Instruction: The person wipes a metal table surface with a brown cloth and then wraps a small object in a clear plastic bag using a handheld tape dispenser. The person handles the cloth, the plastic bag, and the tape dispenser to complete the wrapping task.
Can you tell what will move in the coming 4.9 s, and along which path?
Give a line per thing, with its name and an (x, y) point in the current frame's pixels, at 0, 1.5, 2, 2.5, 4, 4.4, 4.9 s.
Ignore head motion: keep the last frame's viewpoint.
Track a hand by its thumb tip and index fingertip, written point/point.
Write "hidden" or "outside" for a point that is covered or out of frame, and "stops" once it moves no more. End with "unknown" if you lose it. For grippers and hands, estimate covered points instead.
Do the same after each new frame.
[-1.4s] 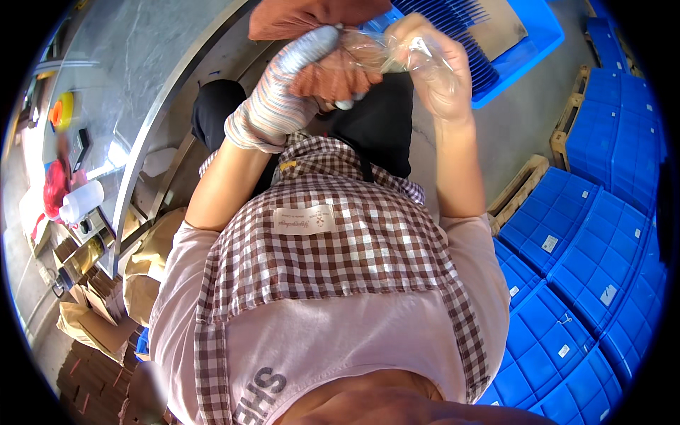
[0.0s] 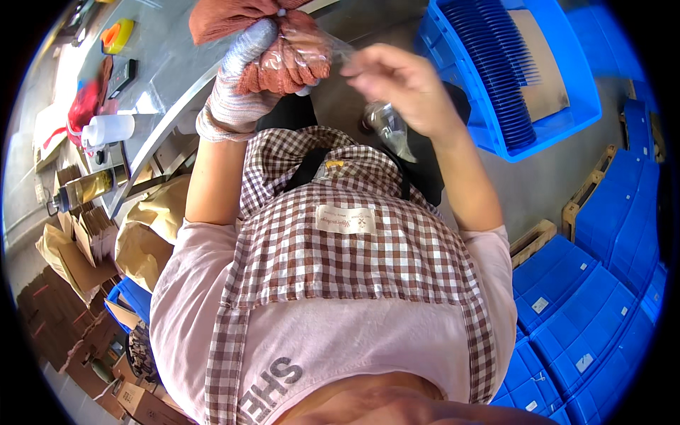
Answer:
brown cloth-wrapped pad: (268, 38) (278, 60) (196, 90) (197, 137) (238, 104) (243, 97) (242, 96)
crumpled clear plastic wrap: (345, 58) (367, 32) (345, 42) hidden (366, 42) (369, 38) (380, 37)
left hand: (246, 28)/(277, 30) (273, 58)/(296, 50) (169, 102)/(202, 72) (175, 153)/(198, 121) (218, 113)/(249, 89) (220, 105)/(251, 84) (218, 103)/(250, 82)
right hand: (365, 77)/(348, 63) (396, 39)/(387, 35) (346, 47)/(355, 35) (331, 26)/(336, 18) (347, 27)/(348, 24) (358, 13)/(361, 11) (382, 16)/(380, 9)

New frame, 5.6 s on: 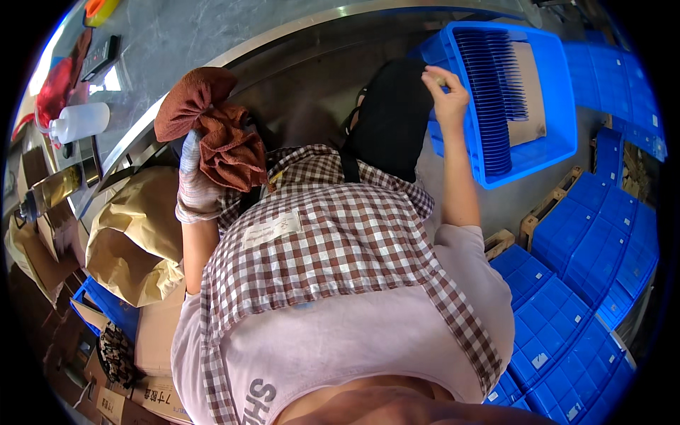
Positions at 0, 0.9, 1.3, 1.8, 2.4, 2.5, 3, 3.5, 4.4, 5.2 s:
brown cloth-wrapped pad: (212, 125) (208, 91) (218, 69) (224, 83) (199, 70) (213, 66) (207, 71) (210, 62) (235, 46) (244, 41)
left hand: (187, 134)/(217, 108) (184, 97)/(224, 67) (172, 77)/(221, 39) (174, 71)/(215, 30) (173, 51)/(205, 18) (156, 65)/(203, 8) (175, 47)/(193, 30) (178, 36)/(216, 15) (197, 29)/(224, 13) (228, 23)/(258, 16)
right hand: (423, 74)/(431, 59) (337, 41)/(330, 41) (230, 117)/(227, 40) (241, 84)/(214, 47) (219, 87)/(202, 41) (237, 59)/(226, 21) (283, 43)/(268, 9) (259, 80)/(202, 68) (275, 82)/(260, 55) (258, 45)/(258, 32)

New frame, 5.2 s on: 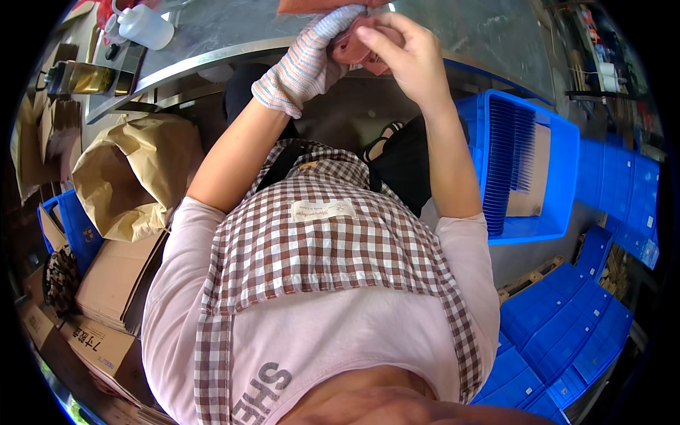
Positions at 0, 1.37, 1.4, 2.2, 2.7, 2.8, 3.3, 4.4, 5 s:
brown cloth-wrapped pad: (348, 30) (348, 26) (347, 26) (333, 24) (317, 30) (315, 29) (305, 26) (315, 25) (314, 28)
left hand: (346, 8)/(369, 17) (343, 2)/(359, 17) (346, 5)/(362, 21) (346, 26)/(359, 29) (336, 35)/(341, 26) (333, 34)/(339, 24) (303, 7)/(325, 14) (319, 18)/(344, 19) (321, 35)/(347, 25)
right hand: (359, 39)/(361, 30) (352, 75)/(335, 64) (350, 74)/(337, 62) (348, 40)/(352, 30) (346, 67)/(349, 37) (330, 74)/(334, 44) (335, 61)/(331, 49) (322, 67)/(338, 32) (328, 23)/(345, 20)

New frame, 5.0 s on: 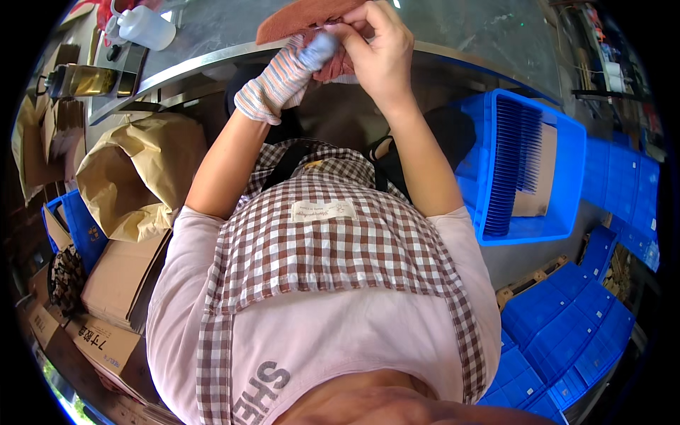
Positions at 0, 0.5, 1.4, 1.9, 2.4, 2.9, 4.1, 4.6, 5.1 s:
brown cloth-wrapped pad: (319, 28) (316, 32) (247, 51) (176, 97) (180, 94) (195, 17) (263, 30) (245, 60) (252, 79)
blue and orange tape dispenser: hidden hidden hidden outside outside outside (439, 94) (423, 28) (419, 37)
strip of clear tape: hidden hidden hidden hidden hidden (257, 1) (335, 55) (307, 65) (289, 73)
left hand: (326, 35)/(352, 24) (330, 36)/(346, 19) (269, 56)/(278, 67) (193, 93)/(208, 97) (194, 88)/(210, 95) (204, 13)/(218, 6) (286, 33)/(290, 34) (275, 64)/(272, 60) (281, 81)/(276, 72)
right hand: (333, 23)/(350, 20) (344, 56)/(346, 39) (322, 8)/outside outside outside outside (474, 129)/(465, 71) (448, 40)/(432, 12) (304, 72)/(301, 59)

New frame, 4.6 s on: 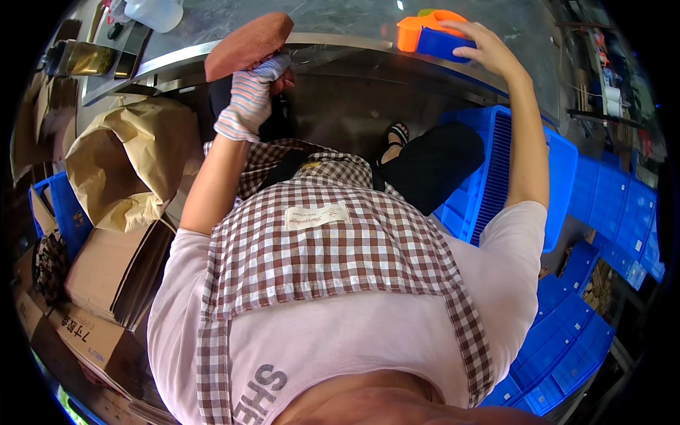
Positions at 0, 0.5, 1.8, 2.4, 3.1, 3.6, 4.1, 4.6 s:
brown cloth-wrapped pad: (253, 51) (257, 71) (300, 54) stops
blue and orange tape dispenser: (433, 36) (432, 55) stops
strip of clear tape: (318, 63) (296, 68) (319, 61) (317, 61) (321, 71) (326, 76) (322, 72) (340, 63)
left hand: (283, 58)/(280, 54) (286, 75)/(282, 65) (309, 49)/(326, 47) (292, 48)/(329, 60) (313, 74)/(327, 77) (321, 60)/(336, 63) (311, 53)/(325, 61) (312, 58)/(328, 55)
right hand: (456, 50)/(444, 22) (312, 69)/(309, 55) (318, 57)/(320, 58) (314, 65)/(320, 60) (319, 65)/(328, 64) (328, 70)/(338, 65) (329, 66)/(337, 52) (354, 78)/(351, 66)

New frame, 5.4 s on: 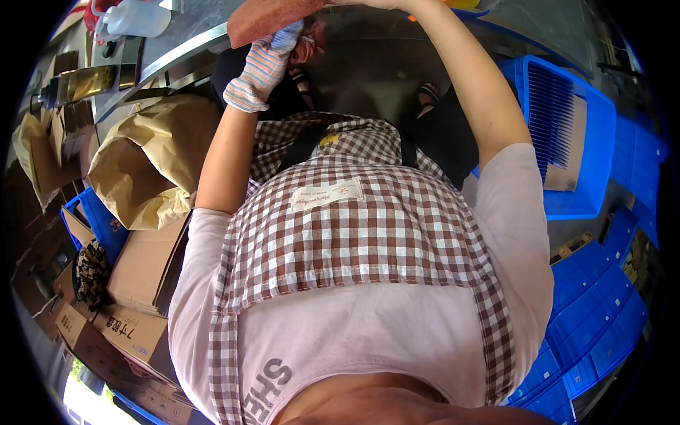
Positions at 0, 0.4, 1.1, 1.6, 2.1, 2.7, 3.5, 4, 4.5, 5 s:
brown cloth-wrapped pad: (282, 21) (276, 18) (265, 24) (276, 15) (293, 14) (293, 6) (304, 8) (299, 6) (310, 5) outside
strip of clear tape: (317, 15) (312, 16) (295, 23) (314, 15) (331, 25) (325, 21) (331, 28) (326, 20) (340, 17) (341, 12)
left hand: (292, 44)/(305, 21) (289, 41)/(300, 19) (281, 26)/(293, 18) (312, 35)/(317, 16) (309, 37)/(308, 19) (293, 12)/(298, 3) (309, 7)/outside (296, 17)/(303, 6) (307, 11)/(316, 3) outside
right hand: (331, 3)/outside (328, 15)/(318, 6) (344, 12)/(340, 8) (328, 24)/(331, 3) (344, 28)/(347, 5) (342, 20)/outside (343, 24)/(351, 19) (334, 20)/outside (331, 34)/(352, 2) (330, 20)/outside

